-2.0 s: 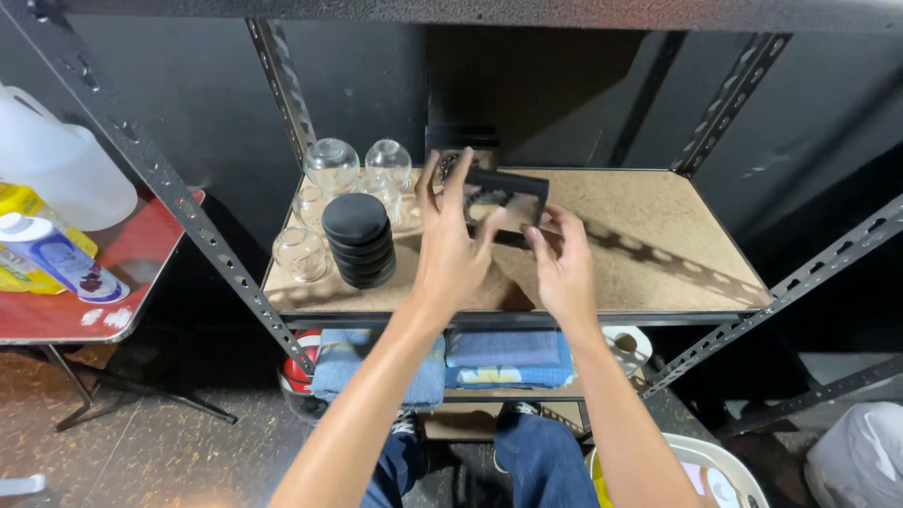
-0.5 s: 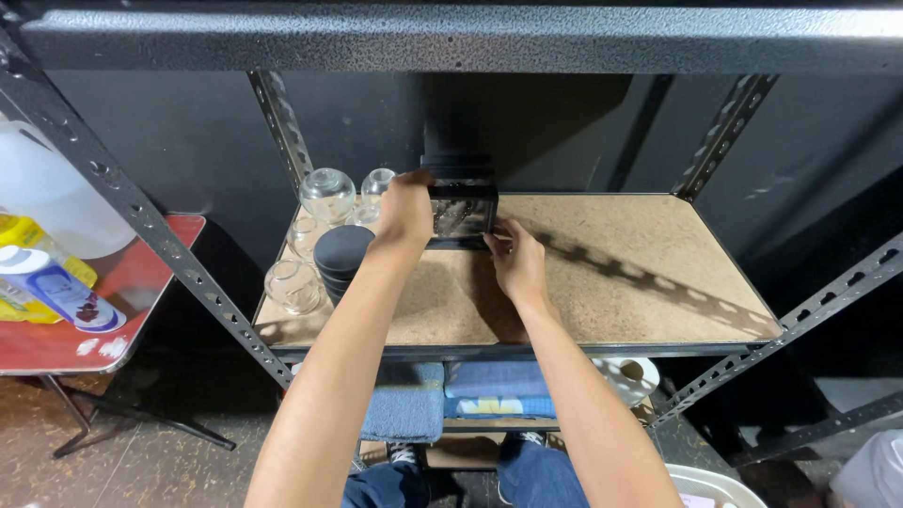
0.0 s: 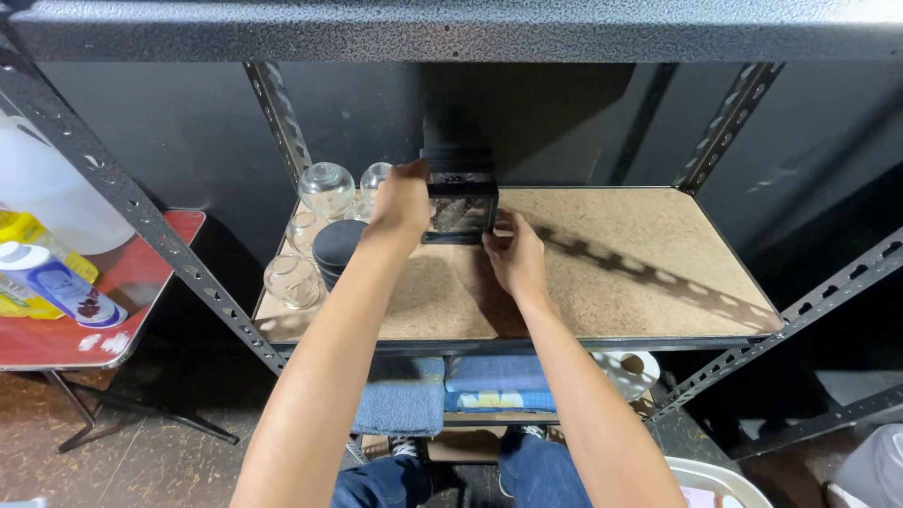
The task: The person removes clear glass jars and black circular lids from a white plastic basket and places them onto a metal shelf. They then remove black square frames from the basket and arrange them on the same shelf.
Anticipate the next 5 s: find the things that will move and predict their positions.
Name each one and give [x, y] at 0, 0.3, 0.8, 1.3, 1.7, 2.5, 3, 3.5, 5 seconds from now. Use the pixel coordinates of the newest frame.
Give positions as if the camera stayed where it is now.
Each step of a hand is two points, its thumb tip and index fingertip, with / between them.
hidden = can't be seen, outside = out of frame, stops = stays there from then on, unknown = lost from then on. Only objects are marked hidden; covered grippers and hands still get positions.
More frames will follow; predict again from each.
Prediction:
black square display frame: hidden hidden hidden hidden outside outside outside [616, 494] [459, 225]
left hand: [431, 219]/[429, 192] [420, 204]/[425, 182] [442, 206]/[463, 171] outside outside outside outside [579, 481]/[565, 491] [439, 269]/[414, 235]
right hand: [484, 237]/[495, 215] [482, 241]/[498, 212] [493, 255]/[509, 213] [619, 449]/[619, 444] outside outside outside outside [485, 259]/[496, 243]

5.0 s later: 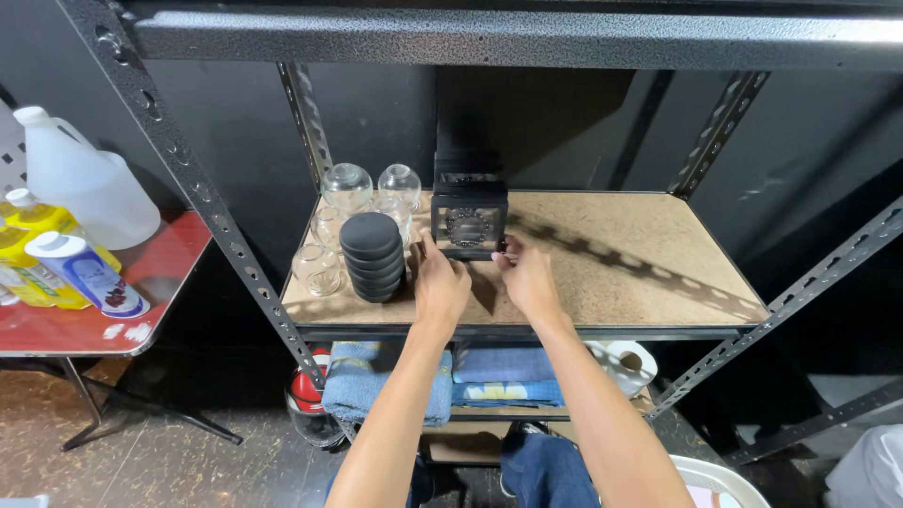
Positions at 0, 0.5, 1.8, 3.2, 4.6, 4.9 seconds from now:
left hand: [450, 265]/[427, 233] [455, 265]/[428, 238] [453, 261]/[422, 238] outside outside outside
right hand: [492, 257]/[503, 243] [493, 259]/[503, 243] [488, 258]/[499, 243] outside/[655, 502] outside outside

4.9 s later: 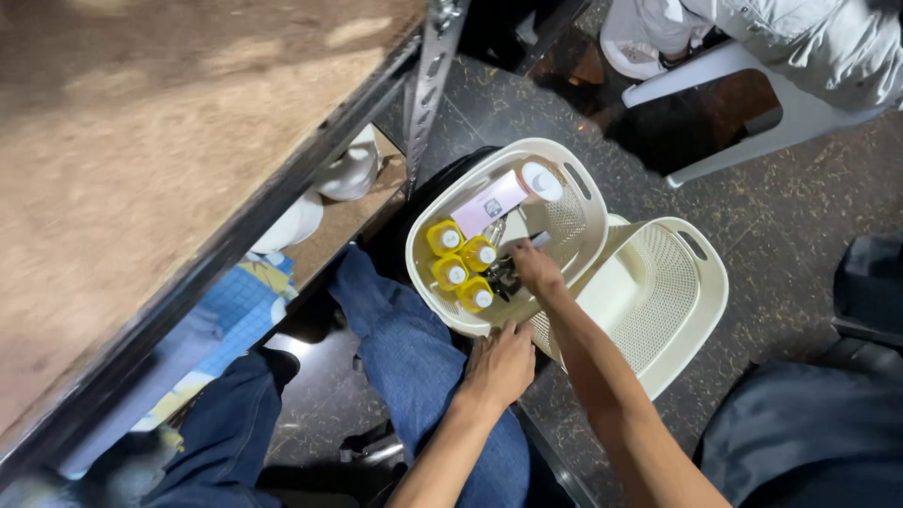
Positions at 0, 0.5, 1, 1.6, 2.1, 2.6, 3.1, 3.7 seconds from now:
black square display frame: [516, 265] [516, 313] outside hidden hidden hidden hidden hidden
left hand: [538, 345]/[527, 337] [467, 373]/[448, 329] outside unknown
right hand: [522, 266]/[510, 255] [548, 307]/[547, 284] outside outside outside outside outside outside

